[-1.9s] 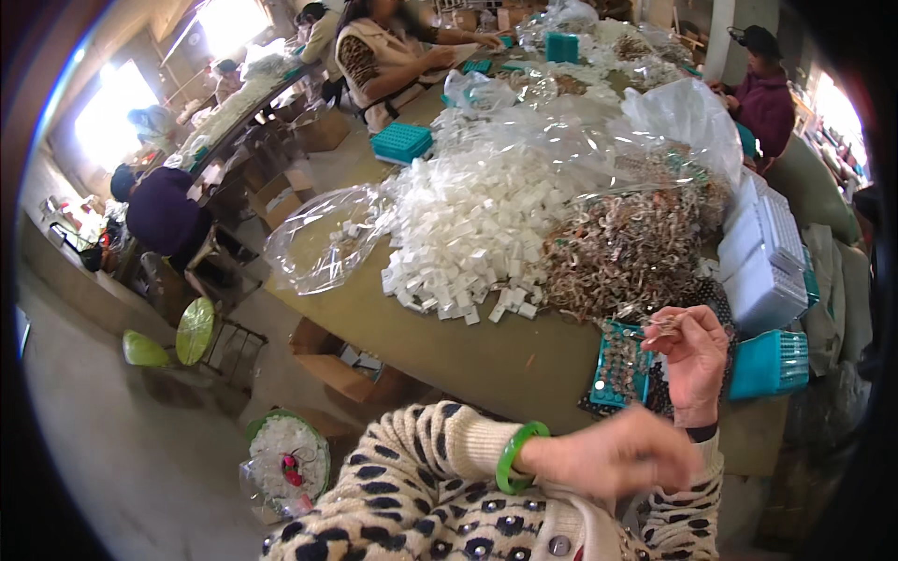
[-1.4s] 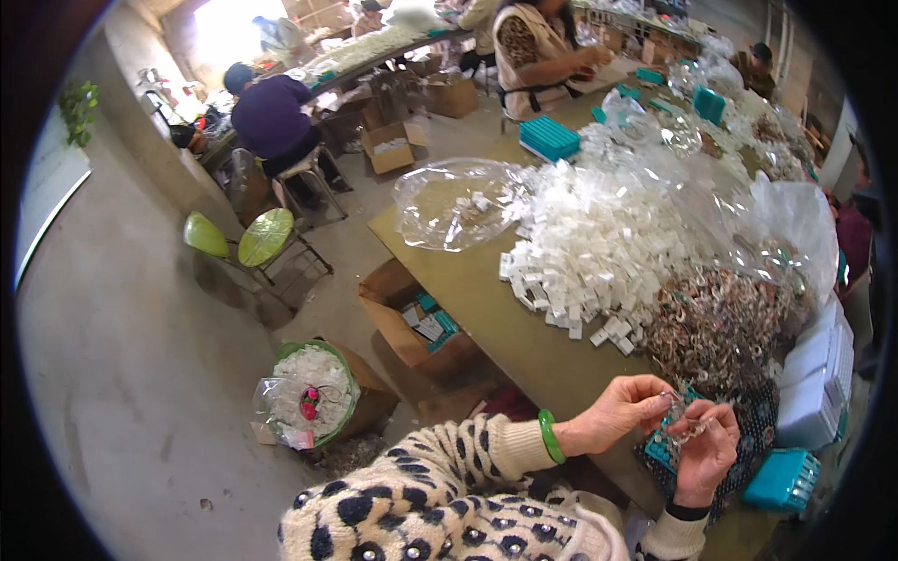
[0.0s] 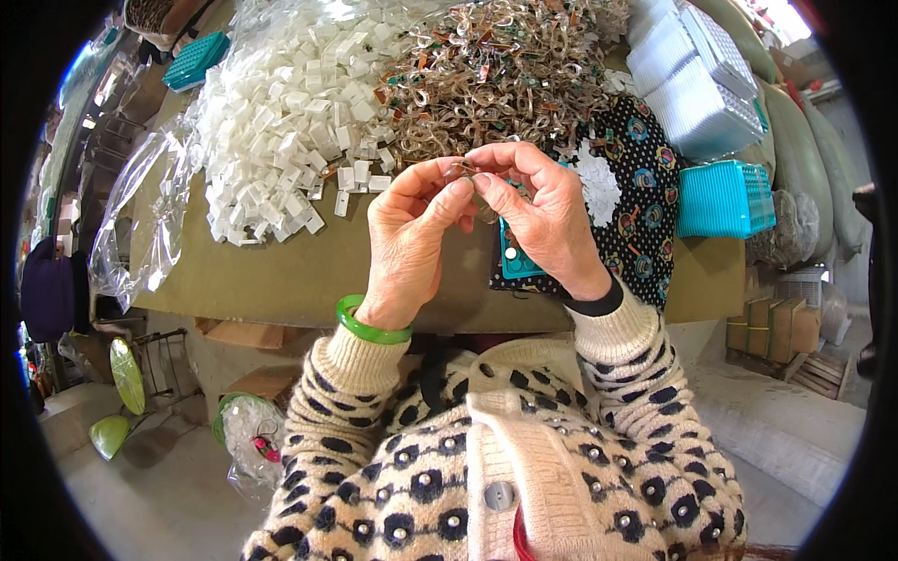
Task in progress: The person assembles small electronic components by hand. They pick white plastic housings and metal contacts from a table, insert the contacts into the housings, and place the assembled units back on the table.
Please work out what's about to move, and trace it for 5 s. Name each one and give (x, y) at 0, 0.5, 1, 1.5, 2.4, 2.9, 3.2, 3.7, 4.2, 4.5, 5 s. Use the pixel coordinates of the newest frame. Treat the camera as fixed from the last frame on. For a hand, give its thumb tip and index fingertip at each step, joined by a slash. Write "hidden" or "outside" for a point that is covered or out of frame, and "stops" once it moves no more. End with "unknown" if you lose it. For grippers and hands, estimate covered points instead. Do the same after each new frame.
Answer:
first LED module with coiled wire: (466, 170) (460, 174) (458, 192) (469, 241) (470, 272) (438, 288) (454, 260) (451, 252) (463, 249) (450, 265) (463, 248)
second LED module with coiled wire: (484, 210) (466, 205) (461, 205) stops
first small orange strip: hidden (457, 174) (455, 193) (461, 249) (469, 284) (397, 254) (397, 254) (397, 254) hidden hidden hidden
left hand: (458, 184)/(460, 161) (449, 190)/(447, 170) (445, 205)/(445, 184) (441, 251)/(445, 247) (448, 281)/(453, 280) (415, 293)/(428, 293) (348, 200)/(336, 195) (330, 191)/(327, 188) (422, 247)/(402, 210) (433, 258)/(426, 215) (434, 256)/(434, 216)
right hand: (479, 183)/(475, 159) (472, 184)/(472, 183) (472, 203)/(468, 194) (470, 252)/(463, 237) (492, 267)/(490, 278) (453, 290)/(448, 286) (462, 273)/(467, 261) (460, 262)/(461, 251) (475, 257)/(471, 246) (459, 272)/(461, 263) (475, 252)/(479, 243)

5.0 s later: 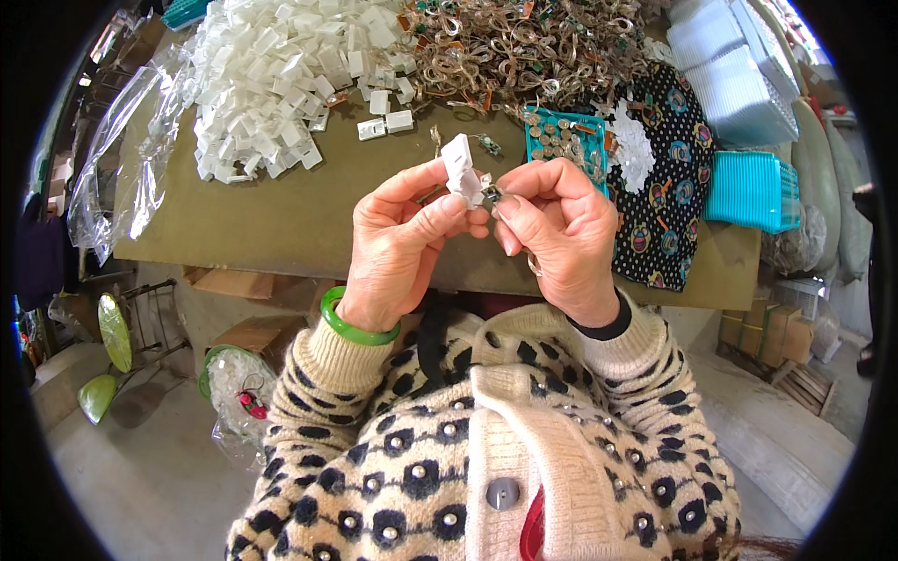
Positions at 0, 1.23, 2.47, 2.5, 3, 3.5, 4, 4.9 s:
first LED module with coiled wire: (490, 194) (476, 190) (462, 198) (462, 198) (459, 199) (464, 203) (469, 202) (458, 197)
first white hinged plastic housing: (462, 171) (451, 185) (440, 189) (439, 189) (439, 189) (440, 191) (447, 194) (439, 186)
left hand: (454, 200)/(458, 155) (464, 206)/(457, 161) (445, 202)/(446, 171) (444, 202)/(447, 171) (436, 198)/(447, 171) (448, 209)/(442, 176) (457, 210)/(447, 186) (442, 198)/(442, 187)
right hand: (504, 200)/(509, 190) (484, 211)/(497, 192) (491, 205)/(497, 204) (491, 205)/(498, 205) (483, 215)/(488, 209) (487, 220)/(491, 216) (493, 220)/(497, 222) (480, 233)/(482, 233)

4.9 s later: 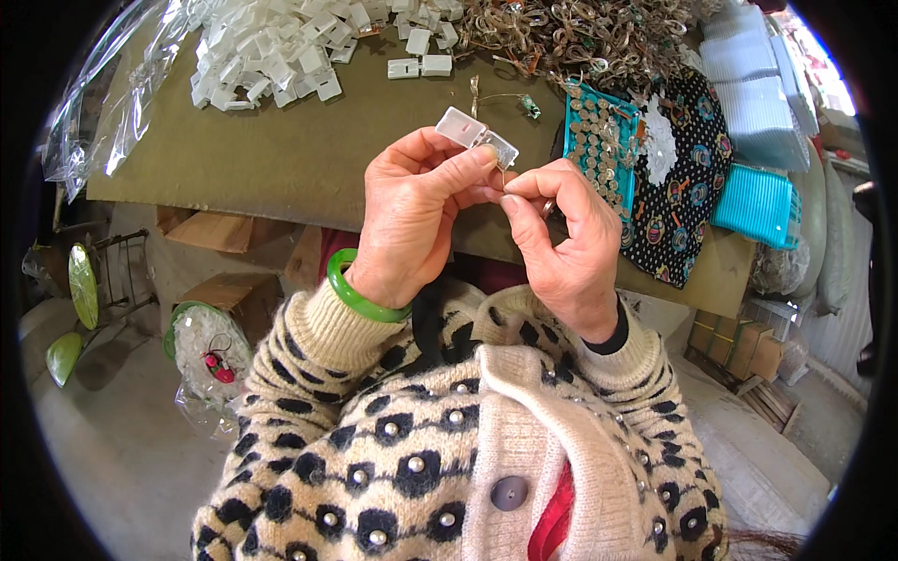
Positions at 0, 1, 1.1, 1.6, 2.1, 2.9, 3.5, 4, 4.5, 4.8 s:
first LED module with coiled wire: (497, 153) (508, 166) (504, 166) (524, 200) (518, 208) (518, 211) (525, 197) (519, 193) (523, 190) (529, 181)
first white hinged plastic housing: (477, 137) (487, 145) (485, 143) (522, 185) (518, 194) (520, 207) (527, 187) (519, 182) (525, 176) (530, 163)
left hand: (480, 151)/(478, 140) (494, 162)/(487, 110) (489, 155)/(493, 117) (516, 209)/(519, 181) (516, 215)/(524, 184) (516, 219)/(529, 195) (526, 203)/(536, 178) (516, 199)/(527, 171) (514, 196)/(521, 163) (521, 192)/(530, 157)
right hand: (513, 196)/(518, 196) (525, 184)/(534, 175) (519, 191)/(524, 177) (522, 206)/(523, 187) (641, 161)/(654, 150) (627, 135)/(630, 133) (615, 125)/(614, 116) (613, 128)/(615, 130) (613, 129)/(621, 130) (622, 134)/(621, 125)

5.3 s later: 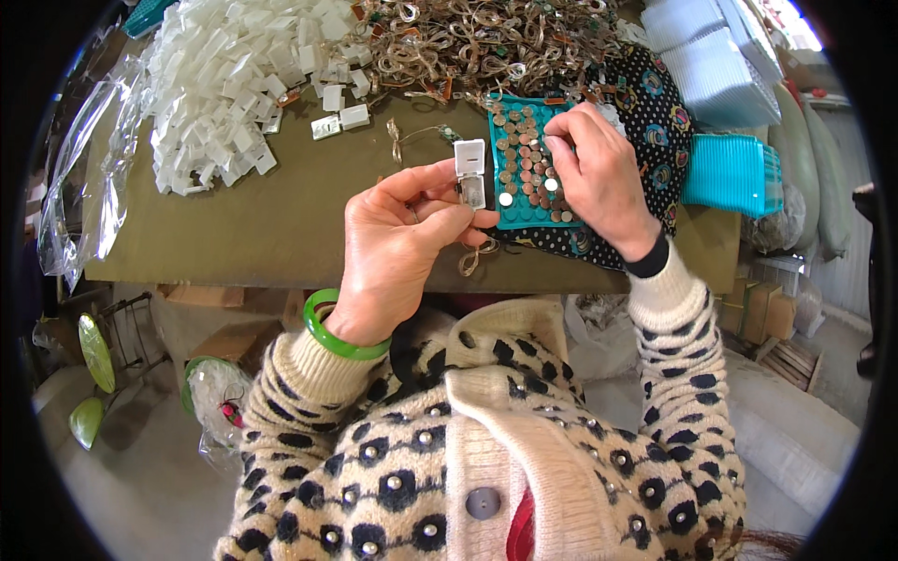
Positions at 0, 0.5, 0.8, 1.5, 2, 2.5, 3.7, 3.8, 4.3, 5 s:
first LED module with coiled wire: (470, 194) (484, 205) (485, 209) (489, 199) (483, 200) (478, 225) (487, 231) (488, 233) (497, 249) (508, 270)
first white hinged plastic housing: (470, 174) (491, 186) (494, 187) (489, 178) (485, 179) (484, 201) (491, 209) (491, 212) (488, 236) (480, 233)
silver button batteries: hidden (491, 195) (494, 209) (491, 202) (495, 200) (484, 224) (490, 232) (491, 234) hidden hidden
left hand: (466, 204)/(466, 166) (486, 221)/(484, 182) (486, 224)/(486, 186) (466, 195)/(487, 167) (463, 206)/(480, 174) (464, 228)/(477, 200) (466, 228)/(479, 209) (467, 231)/(484, 213) (461, 226)/(472, 215) (461, 227)/(472, 208)
right hand: (551, 139)/(555, 134) (511, 223)/(505, 197) (506, 209)/(507, 198) (568, 165)/(563, 153) (507, 201)/(517, 191) (494, 224)/(502, 219) (503, 194)/(495, 157) (504, 194)/(499, 169) (478, 250)/(478, 219) (632, 180)/(622, 159)

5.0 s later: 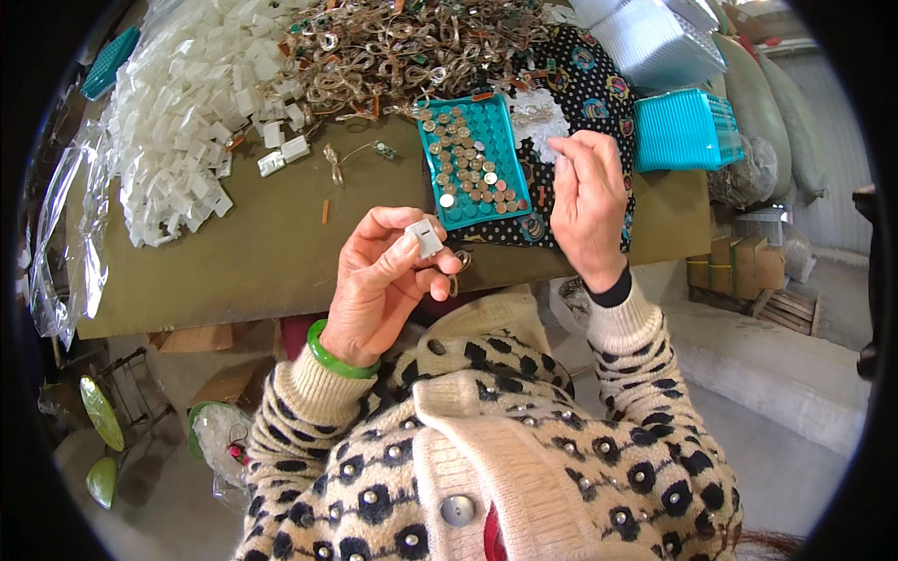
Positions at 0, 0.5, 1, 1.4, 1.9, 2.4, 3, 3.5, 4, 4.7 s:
first LED module with coiled wire: (457, 269) (454, 270) (434, 286) hidden hidden hidden (407, 299) (391, 293) hidden hidden
second LED module with coiled wire: (380, 149) (380, 149) (380, 149) (380, 149) (380, 149) (380, 149) (383, 150) (394, 142) (382, 213) (403, 224)
first white hinged plastic housing: (424, 238) (425, 238) (430, 230) (431, 239) (430, 239) (428, 243) (393, 228) (371, 235) (332, 253) (355, 259)
second small orange strip: hidden hidden hidden hidden hidden hidden hidden (391, 171) (384, 218) (407, 232)
thin white plastic tab: hidden hidden (537, 208) (449, 231) (445, 232) (438, 232) hidden hidden hidden hidden
left hand: (404, 235)/(413, 216) (402, 233)/(416, 218) (406, 234)/(420, 198) (405, 238)/(423, 206) (402, 239)/(423, 207) (406, 240)/(424, 219) (361, 228)/(389, 196) (364, 232)/(377, 207) (376, 228)/(375, 210) (381, 239)/(387, 219)
right hand: (573, 158)/(558, 139) (575, 189)/(572, 180) (548, 206)/(547, 202) (457, 231)/(468, 224) (457, 230)/(464, 225) (454, 234)/(455, 228) (390, 145)/(400, 142) (383, 157)/(389, 150) (404, 210)/(413, 140) (423, 234)/(420, 222)

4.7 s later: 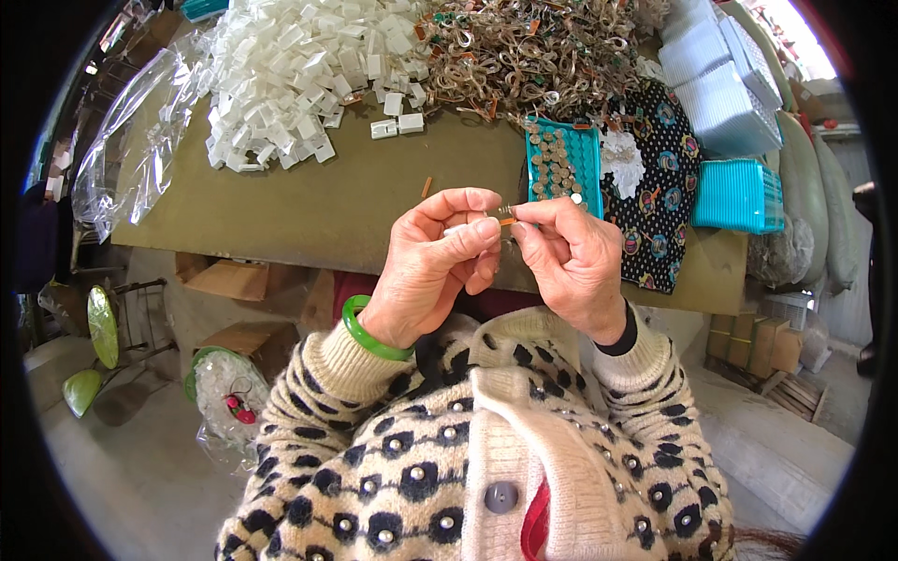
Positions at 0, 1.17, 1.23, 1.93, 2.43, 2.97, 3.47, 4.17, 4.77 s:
second LED module with coiled wire: (504, 215) (472, 229) (474, 232) (486, 203) (506, 208) (497, 196) (500, 192) (494, 210) (496, 241)
first white hinged plastic housing: (455, 233) hidden hidden (451, 230) (451, 211) (447, 211) (464, 231) (441, 220) (456, 242)
second white hinged plastic housing: (397, 126) (413, 125) (417, 138) (477, 171) (493, 186) (485, 178) (484, 177) (484, 192) (496, 222)
left hand: (486, 220)/(491, 206) (420, 133)/(410, 113) (424, 151)/(411, 132) (458, 200)/(470, 166) (481, 226)/(482, 183) (485, 216)/(477, 188) (479, 198)/(482, 184) (482, 216)/(485, 186) (490, 245)/(495, 218)
right hand: (518, 228)/(520, 216) (492, 224)/(480, 220) (496, 231)/(483, 227) (504, 208)/(504, 196) (522, 209)/(520, 207) (515, 224)/(512, 214) (523, 207)/(528, 199) (512, 219)/(496, 202) (591, 164)/(592, 163)

